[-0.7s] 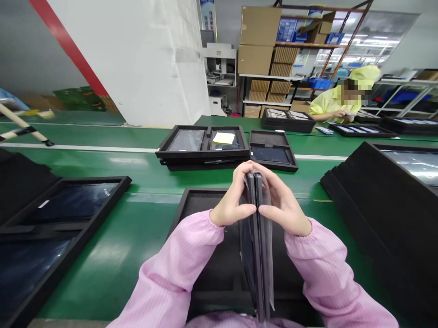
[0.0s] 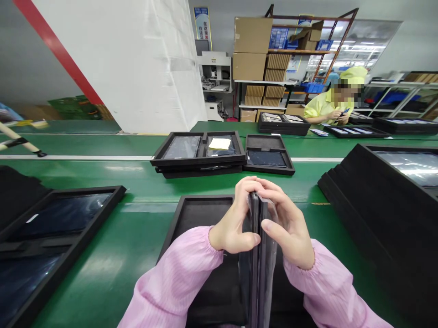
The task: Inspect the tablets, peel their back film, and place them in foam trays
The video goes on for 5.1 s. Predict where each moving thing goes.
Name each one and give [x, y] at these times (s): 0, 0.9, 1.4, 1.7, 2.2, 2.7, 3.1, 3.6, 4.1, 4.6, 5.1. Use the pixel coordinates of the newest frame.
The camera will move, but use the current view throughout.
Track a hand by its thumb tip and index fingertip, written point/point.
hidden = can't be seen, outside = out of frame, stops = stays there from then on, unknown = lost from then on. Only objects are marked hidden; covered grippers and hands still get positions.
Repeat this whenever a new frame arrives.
gray tablet in clear film: hidden [198, 239] [197, 224] [196, 218] [197, 219] [198, 218] [200, 221] [269, 230] [305, 243] [281, 233] [256, 237]
gray tablet in clear film: [252, 255] hidden hidden hidden hidden hidden hidden [202, 228] [199, 233] stops
clear plastic back film: [271, 255] [221, 221] [220, 221] [207, 220] [169, 273] [202, 230] [220, 223] [280, 226] [316, 237] [292, 232] hidden
left hand: [267, 240]/[268, 197] [183, 228]/[213, 218] [208, 242]/[210, 221] [208, 243]/[210, 222] [207, 247]/[210, 224] [208, 249]/[211, 226] [206, 247]/[209, 225] [193, 227]/[194, 223] [190, 230]/[190, 229] stops
right hand: [264, 219]/[258, 197] [235, 210]/[237, 209] [247, 224]/[250, 228] [223, 244]/[220, 252] outside [223, 267]/[224, 280] [237, 235]/[246, 233] [298, 233]/[310, 237] [328, 237]/[344, 238] [308, 239]/[317, 240] [252, 256]/[243, 241]

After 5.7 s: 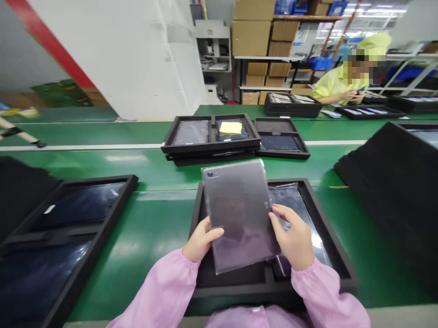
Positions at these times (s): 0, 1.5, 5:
gray tablet in clear film: [240, 216] [261, 234] [243, 233]
black foam tray: [58, 235] [58, 235] [169, 222]
left hand: [225, 230]/[227, 217] [233, 233]/[232, 217] [223, 257]/[214, 237]
right hand: [273, 213]/[268, 210] [261, 225]/[252, 211] unknown

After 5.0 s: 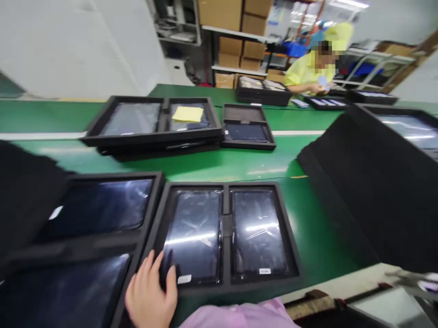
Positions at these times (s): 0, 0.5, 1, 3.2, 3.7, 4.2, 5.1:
black foam tray: [86, 244] [65, 264] [42, 274] [229, 236] [224, 237] [224, 232] [207, 233]
black-screen tablet with label: [101, 206] [101, 206] [101, 206] [195, 241] [196, 249] [184, 240] [184, 240]
black-screen tablet with label: [65, 292] [65, 292] [65, 292] [265, 226] [267, 222] [258, 220] [258, 220]
clear plastic screen film: hidden hidden hidden [196, 240] [200, 248] [191, 240] [221, 270]
left hand: [172, 270]/[160, 249] outside/[100, 316] outside/[108, 324] [154, 275]/[161, 259] [157, 287]/[160, 274] [149, 285]/[146, 262] [159, 304]/[148, 265]

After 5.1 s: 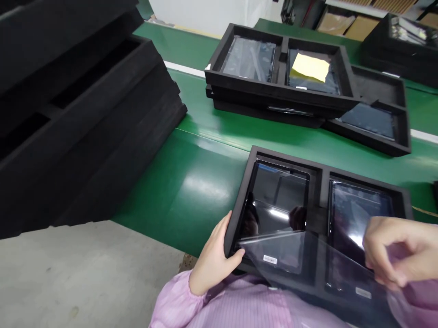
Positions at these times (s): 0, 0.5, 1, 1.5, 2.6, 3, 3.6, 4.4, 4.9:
black foam tray: [316, 228] [313, 230] [310, 225] [321, 225] [325, 232] stops
black-screen tablet with label: [356, 232] [356, 232] [356, 232] [356, 232] [356, 232] [356, 232] [356, 232] [356, 232] [376, 240]
clear plastic screen film: [315, 269] [270, 212] [274, 212] stops
clear plastic screen film: [356, 232] [356, 232] [356, 232] [356, 232] [363, 232] [338, 221] [290, 246] [346, 229] [362, 231]
left hand: [237, 247]/[231, 212] [238, 231]/[232, 211] [241, 231]/[226, 202] [322, 269]/[337, 254] [356, 273]/[347, 274] [338, 267]/[335, 268] [336, 277]/[338, 277] [333, 252]/[321, 225] [368, 258]/[351, 217]
right hand: [389, 271]/[395, 286] [285, 161]/[293, 163] [353, 166]/[355, 159] [386, 202]/[378, 194] outside/[435, 289] [388, 286]/[398, 252] outside/[387, 299] [354, 252]/[369, 234] [385, 253]/[385, 230]

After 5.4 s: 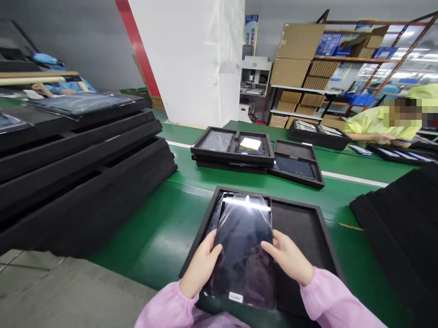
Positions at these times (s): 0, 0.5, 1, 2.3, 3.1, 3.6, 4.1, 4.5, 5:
black-screen tablet with label: [215, 219] [215, 219] [229, 233] [237, 221] [246, 201] [246, 197] [252, 202] [252, 200] [248, 205]
black-screen tablet with label: [243, 251] [237, 245] [236, 245] [254, 205] [261, 223] [264, 224] stops
clear plastic screen film: [243, 251] [237, 246] [236, 245] hidden hidden hidden hidden hidden hidden
right hand: [256, 239]/[259, 241] [252, 229]/[257, 237] [251, 228]/[257, 236] [256, 225]/[255, 210] [267, 234]/[263, 212] [268, 235]/[265, 212] [259, 241]/[266, 209] [257, 243]/[265, 210] [258, 248]/[266, 210]

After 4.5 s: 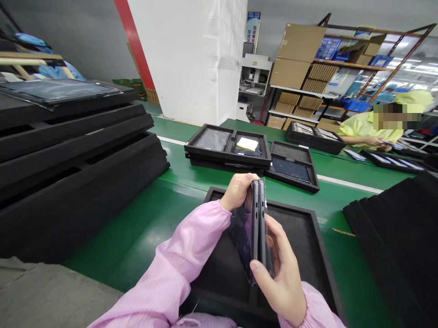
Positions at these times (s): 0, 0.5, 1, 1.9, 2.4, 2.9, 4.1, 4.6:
black-screen tablet with label: [251, 232] [252, 232] [249, 247] [236, 229] [238, 230] [238, 232] [234, 242] [251, 235]
black-screen tablet with label: [262, 232] [262, 232] [262, 232] [242, 228] [244, 229] [244, 231] [242, 242] [267, 238]
left hand: [253, 171]/[255, 193] [244, 170]/[255, 190] [238, 177]/[244, 183] [233, 174]/[239, 170] [235, 174]/[241, 169] [235, 175]/[241, 171] [229, 175]/[240, 187] [279, 194]/[271, 208]
right hand: [251, 255]/[261, 218] [252, 260]/[262, 219] [252, 291]/[262, 237] [244, 271]/[245, 232] [252, 263]/[246, 235] [253, 264]/[246, 237] [236, 292]/[238, 239] [248, 264]/[269, 221]

